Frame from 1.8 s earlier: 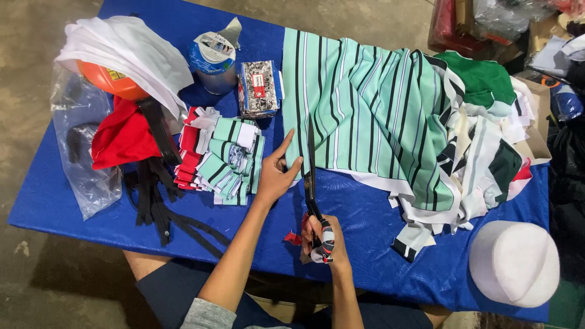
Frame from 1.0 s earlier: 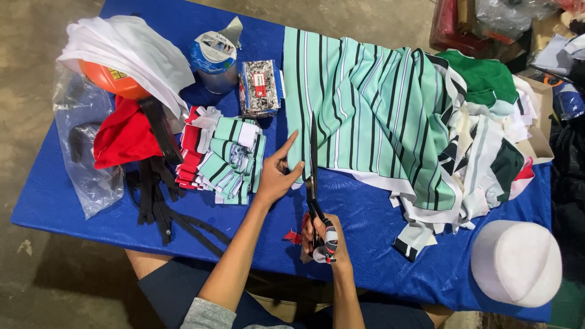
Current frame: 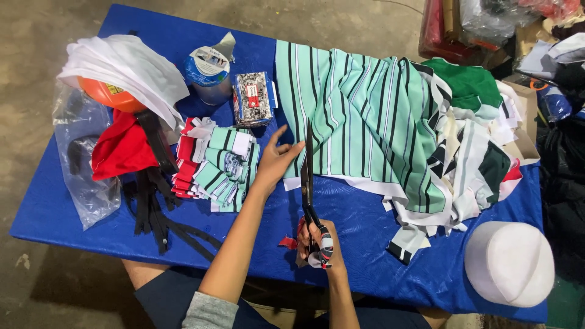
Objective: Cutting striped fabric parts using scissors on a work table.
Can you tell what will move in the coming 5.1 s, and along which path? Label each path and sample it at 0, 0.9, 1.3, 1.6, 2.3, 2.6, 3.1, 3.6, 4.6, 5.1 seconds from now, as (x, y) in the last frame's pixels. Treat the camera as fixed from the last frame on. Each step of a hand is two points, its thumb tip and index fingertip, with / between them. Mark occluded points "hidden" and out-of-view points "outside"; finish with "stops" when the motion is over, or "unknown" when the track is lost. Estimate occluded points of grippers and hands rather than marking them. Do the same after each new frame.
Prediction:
left hand: (302, 143)/(286, 126) (292, 156)/(293, 144) (293, 157)/(282, 134) (294, 157)/(282, 134) (293, 157)/(281, 134) (293, 157)/(280, 134) (293, 157)/(280, 134) (294, 169)/(286, 143) (290, 151)/(292, 140) (296, 156)/(297, 143)
right hand: (308, 222)/(307, 242) (306, 221)/(304, 240) (305, 223)/(303, 240) (304, 223)/(303, 239) (297, 225)/(299, 244) (299, 224)/(299, 244) (294, 232)/(301, 244) (308, 227)/(303, 241) (303, 225)/(300, 243) (301, 227)/(300, 244)

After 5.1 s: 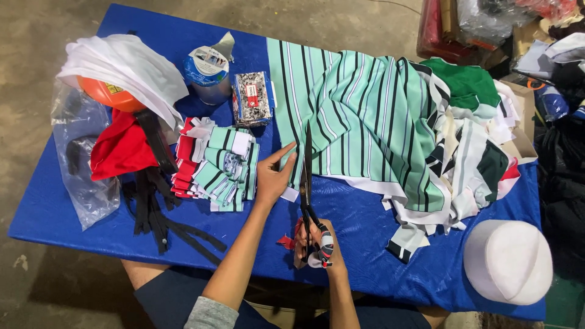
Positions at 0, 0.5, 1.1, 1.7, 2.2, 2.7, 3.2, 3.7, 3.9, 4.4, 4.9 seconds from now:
left hand: (295, 155)/(296, 143) (289, 152)/(287, 138) (286, 159)/(290, 136) (292, 157)/(290, 138) (292, 157)/(289, 138) (292, 155)/(289, 134) (292, 156)/(289, 135) (291, 160)/(290, 138) (291, 161)/(291, 139) (288, 164)/(291, 137) (288, 154)/(280, 146)
right hand: (300, 226)/(300, 244) (298, 226)/(300, 244) (296, 229)/(301, 246) (292, 229)/(301, 246) (290, 226)/(301, 245) (297, 227)/(300, 242) (294, 226)/(298, 243) (295, 224)/(301, 241) (295, 228)/(298, 240) (312, 219)/(305, 237) (311, 225)/(307, 242)

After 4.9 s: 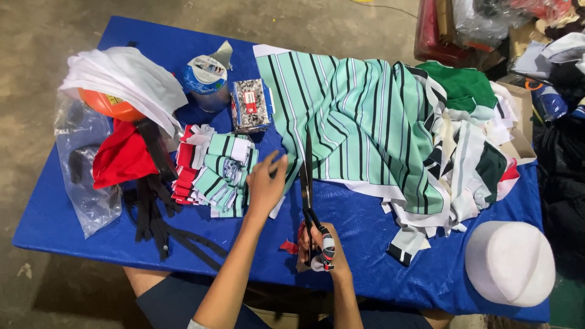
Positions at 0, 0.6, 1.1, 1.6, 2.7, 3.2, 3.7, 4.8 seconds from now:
left hand: (285, 159)/(279, 150) (293, 152)/(291, 141) (289, 157)/(287, 152) (288, 157)/(279, 135) stops

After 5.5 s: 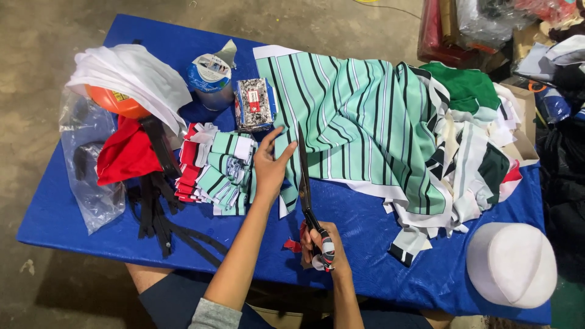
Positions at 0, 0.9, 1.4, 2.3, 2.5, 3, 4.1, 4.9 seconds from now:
large black scissors with cloth-wrapped handles: (305, 196) (307, 197) (306, 197) (307, 197) (307, 197) (307, 196) (339, 222) (352, 147)
left hand: (294, 143)/(282, 126) (296, 159)/(289, 134) (296, 158)/(288, 132) (296, 164)/(289, 137) (295, 164)/(288, 136) (293, 166)/(287, 137) (291, 177)/(298, 158) (290, 164)/(283, 148)
right hand: (310, 232)/(308, 244) (312, 231)/(305, 244) (310, 229)/(305, 246) (312, 229)/(307, 245) (309, 234)/(306, 246) (312, 228)/(309, 246) (356, 253)/(362, 273) (319, 173)/(329, 184)

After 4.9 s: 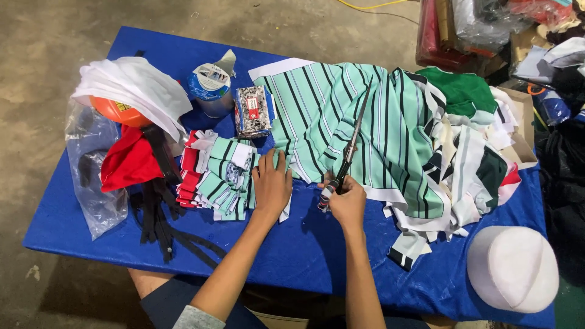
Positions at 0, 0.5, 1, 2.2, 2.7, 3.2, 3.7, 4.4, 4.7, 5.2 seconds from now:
large black scissors with cloth-wrapped handles: (350, 153) (362, 151) (338, 151) (325, 226) (334, 231) (328, 212) (319, 204) stops
left hand: (289, 170)/(282, 154) (274, 162)/(276, 156) (319, 189)/(319, 179) (300, 168)/(279, 176) (296, 167)/(293, 173) (297, 177)/(300, 168) (297, 177)/(295, 165) stops
right hand: (318, 179)/(327, 189) (356, 185)/(358, 184) (339, 192)/(338, 188) (330, 248)/(337, 267) (347, 254)/(350, 276) (332, 234)/(338, 251) (315, 250)/(315, 238) (311, 239)/(316, 246) stops

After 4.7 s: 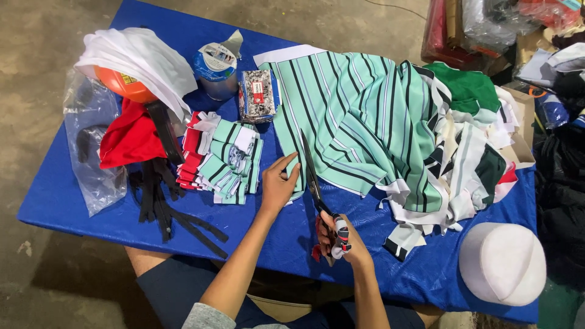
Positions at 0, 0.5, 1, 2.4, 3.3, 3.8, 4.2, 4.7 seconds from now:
large black scissors with cloth-wrapped handles: (315, 193) (316, 191) (314, 188) (313, 180) (311, 179) (311, 177) (311, 172) (311, 170)
right hand: (308, 225)/(313, 232) (308, 224)/(314, 231) (306, 220)/(312, 228) (304, 209)/(309, 218) (302, 206)/(307, 216) (301, 202)/(306, 213) (302, 198)/(307, 209) (302, 193)/(307, 205)

